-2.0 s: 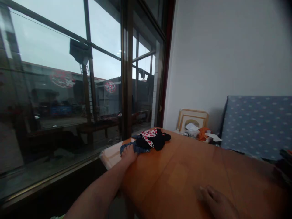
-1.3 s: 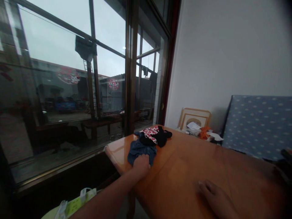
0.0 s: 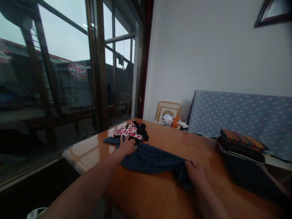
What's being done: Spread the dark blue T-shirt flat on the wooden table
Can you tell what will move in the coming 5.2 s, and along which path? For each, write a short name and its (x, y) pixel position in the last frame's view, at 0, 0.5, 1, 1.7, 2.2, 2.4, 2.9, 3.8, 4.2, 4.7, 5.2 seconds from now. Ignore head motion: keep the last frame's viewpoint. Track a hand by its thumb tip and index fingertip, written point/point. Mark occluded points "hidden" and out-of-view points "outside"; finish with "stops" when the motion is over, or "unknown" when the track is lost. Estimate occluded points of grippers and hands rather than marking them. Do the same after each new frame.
dark blue T-shirt: (153, 160) (164, 164) (177, 169) (181, 170) (174, 164) (174, 172) (168, 174) (171, 168) (173, 172) (173, 167) (165, 156)
black garment with red and white pattern: (131, 131) (130, 131) (127, 131) (124, 130) stops
left hand: (137, 146)/(137, 143) (130, 144)/(127, 143) (134, 142)/(135, 137) (151, 144)/(148, 145) (147, 137)/(147, 137) (139, 137)/(138, 136) (145, 135)/(144, 139) (144, 138)/(143, 135) (144, 144)/(145, 141) (145, 138)/(146, 137) (135, 122)/(136, 121)

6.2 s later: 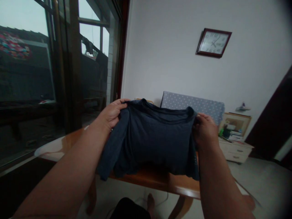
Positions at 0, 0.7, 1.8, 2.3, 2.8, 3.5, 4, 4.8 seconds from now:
dark blue T-shirt: (155, 139) (148, 164) (148, 135) (148, 137) (147, 146) (154, 158) (157, 122) (149, 142)
left hand: (128, 107)/(128, 103) (127, 150)/(126, 150) (139, 146)/(137, 144) (124, 141)/(122, 139) (120, 150)/(117, 143) (119, 135)/(121, 132) (134, 97)/(130, 92) (121, 147)/(118, 144)
right hand: (195, 118)/(197, 118) (172, 158)/(172, 159) (153, 152)/(157, 151) unknown

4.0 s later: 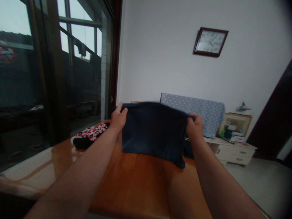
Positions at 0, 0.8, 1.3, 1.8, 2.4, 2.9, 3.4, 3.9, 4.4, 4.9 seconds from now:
dark blue T-shirt: (154, 132) (145, 155) (147, 160) (146, 168) (144, 171) (144, 173) (144, 174) (144, 172) (143, 172) (142, 171)
left hand: (125, 103)/(120, 96) (110, 165)/(107, 161) (101, 176)/(101, 172) (96, 187)/(97, 183) (81, 185)/(82, 184) (80, 185)/(79, 185) (82, 186)/(79, 180) (100, 187)/(102, 184) (132, 218)/(135, 211) (132, 205)/(133, 204)
right hand: (189, 120)/(189, 118) (186, 177)/(183, 171) (200, 196)/(195, 189) (210, 214)/(202, 205) (207, 209)/(209, 212) (210, 210)/(212, 213) (211, 210)/(213, 209) (192, 207)/(192, 209) (165, 216)/(164, 216) (162, 208)/(161, 211)

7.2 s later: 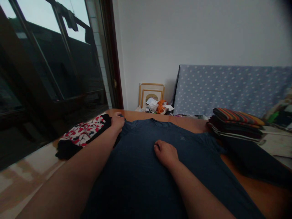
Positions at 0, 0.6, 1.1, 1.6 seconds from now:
dark blue T-shirt: (153, 165) (152, 167) (159, 167) (159, 167)
left hand: (127, 118)/(124, 113) (132, 134)/(130, 134) (144, 136)/(142, 136) (147, 146)/(146, 144)
right hand: (156, 146)/(156, 146) (156, 146)/(156, 146) (156, 146)/(156, 146) (160, 139)/(159, 142)

